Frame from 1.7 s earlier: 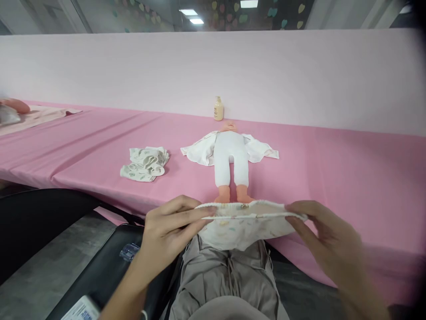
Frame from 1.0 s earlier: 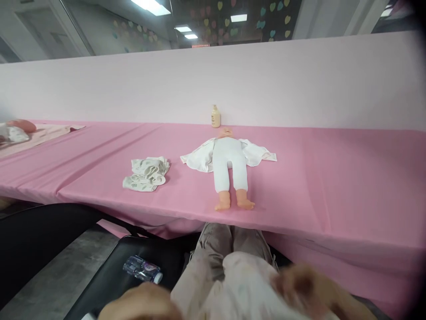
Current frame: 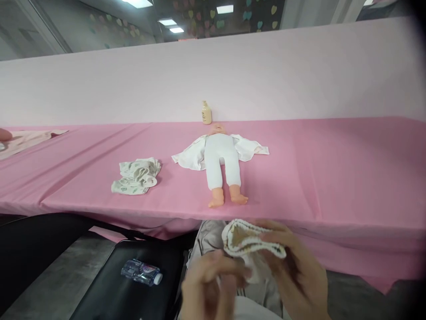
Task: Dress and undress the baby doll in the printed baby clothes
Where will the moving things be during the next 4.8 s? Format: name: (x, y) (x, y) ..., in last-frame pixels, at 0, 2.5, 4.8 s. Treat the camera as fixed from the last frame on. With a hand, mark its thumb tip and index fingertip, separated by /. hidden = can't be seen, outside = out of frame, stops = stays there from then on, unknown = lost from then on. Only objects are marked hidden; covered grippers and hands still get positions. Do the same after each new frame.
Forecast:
white pastel-print baby pants: (250, 244) hidden (162, 148)

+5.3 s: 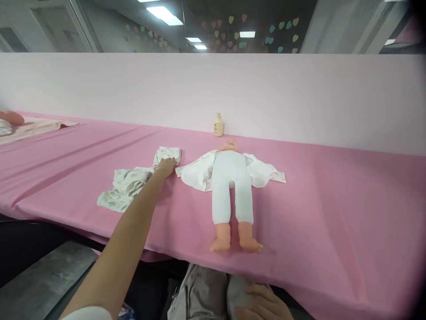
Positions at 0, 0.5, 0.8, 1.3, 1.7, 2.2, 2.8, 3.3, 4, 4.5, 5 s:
white pastel-print baby shirt: (204, 171) (204, 171) (204, 171) (250, 166) (250, 167) (248, 167) (250, 170) (253, 170) (255, 171) (256, 172) (255, 175)
left hand: (171, 167)/(174, 166) (197, 159)/(197, 154) (217, 155)/(212, 153) (211, 161)/(211, 158) (197, 169)/(194, 163) (190, 170)/(189, 159) (191, 173)/(190, 159) (190, 170)/(193, 161) (200, 172)/(198, 161) (200, 169)/(202, 166) unknown

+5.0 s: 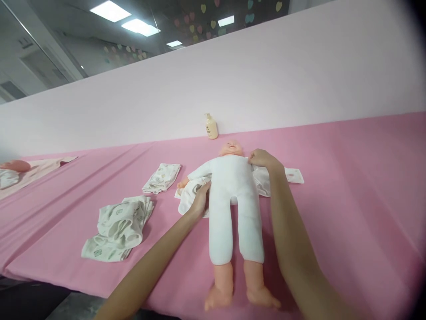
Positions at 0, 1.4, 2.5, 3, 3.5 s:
baby doll with white cloth body: hidden (236, 186) hidden (193, 164) (190, 163)
white pastel-print baby shirt: (262, 181) (262, 181) (263, 182) (246, 186) (246, 186)
right hand: (254, 164)/(251, 166) (254, 176)/(251, 167) (273, 169)/(279, 159) (209, 156)/(211, 167) (196, 160)/(197, 159)

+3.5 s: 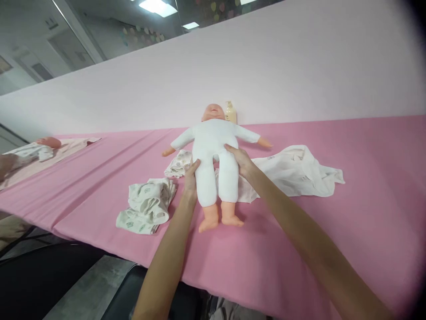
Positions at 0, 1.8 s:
left hand: (202, 160)/(207, 156) (198, 169)/(199, 164)
right hand: (223, 146)/(222, 146) (244, 137)/(247, 133)

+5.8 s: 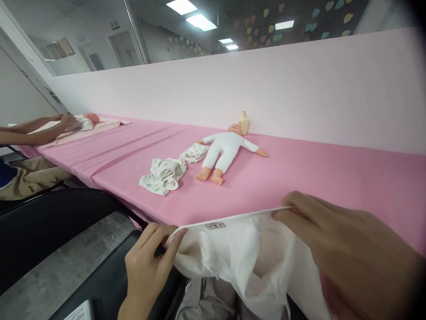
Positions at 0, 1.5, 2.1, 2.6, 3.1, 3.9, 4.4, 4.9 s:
white pastel-print baby shirt: (250, 262) (239, 286) (270, 296) (252, 276) (280, 272) (269, 269) (261, 261) (262, 252)
left hand: (181, 234)/(181, 233) (178, 241)/(191, 246) unknown
right hand: (297, 234)/(291, 239) (323, 295)/outside (285, 247)/(278, 257) (265, 240)/(286, 254) outside (263, 221)/(262, 225) (254, 201)/(276, 212) (248, 190)/(258, 197)

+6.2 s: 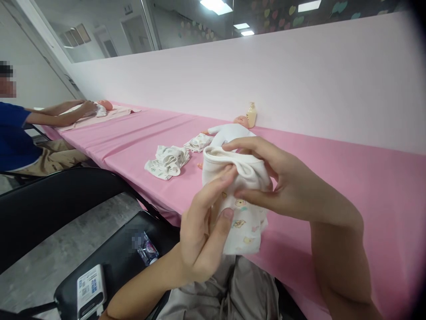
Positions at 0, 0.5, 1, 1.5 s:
white pastel-print baby shirt: (238, 203) (232, 216) (204, 204) (223, 178)
left hand: (233, 218)/(230, 179) (217, 186)/(212, 172) (190, 170)/(184, 166) (176, 164)/(173, 156)
right hand: (237, 195)/(223, 150) (234, 175)/(235, 156) (220, 211)/(238, 210) (258, 160)/(248, 162)

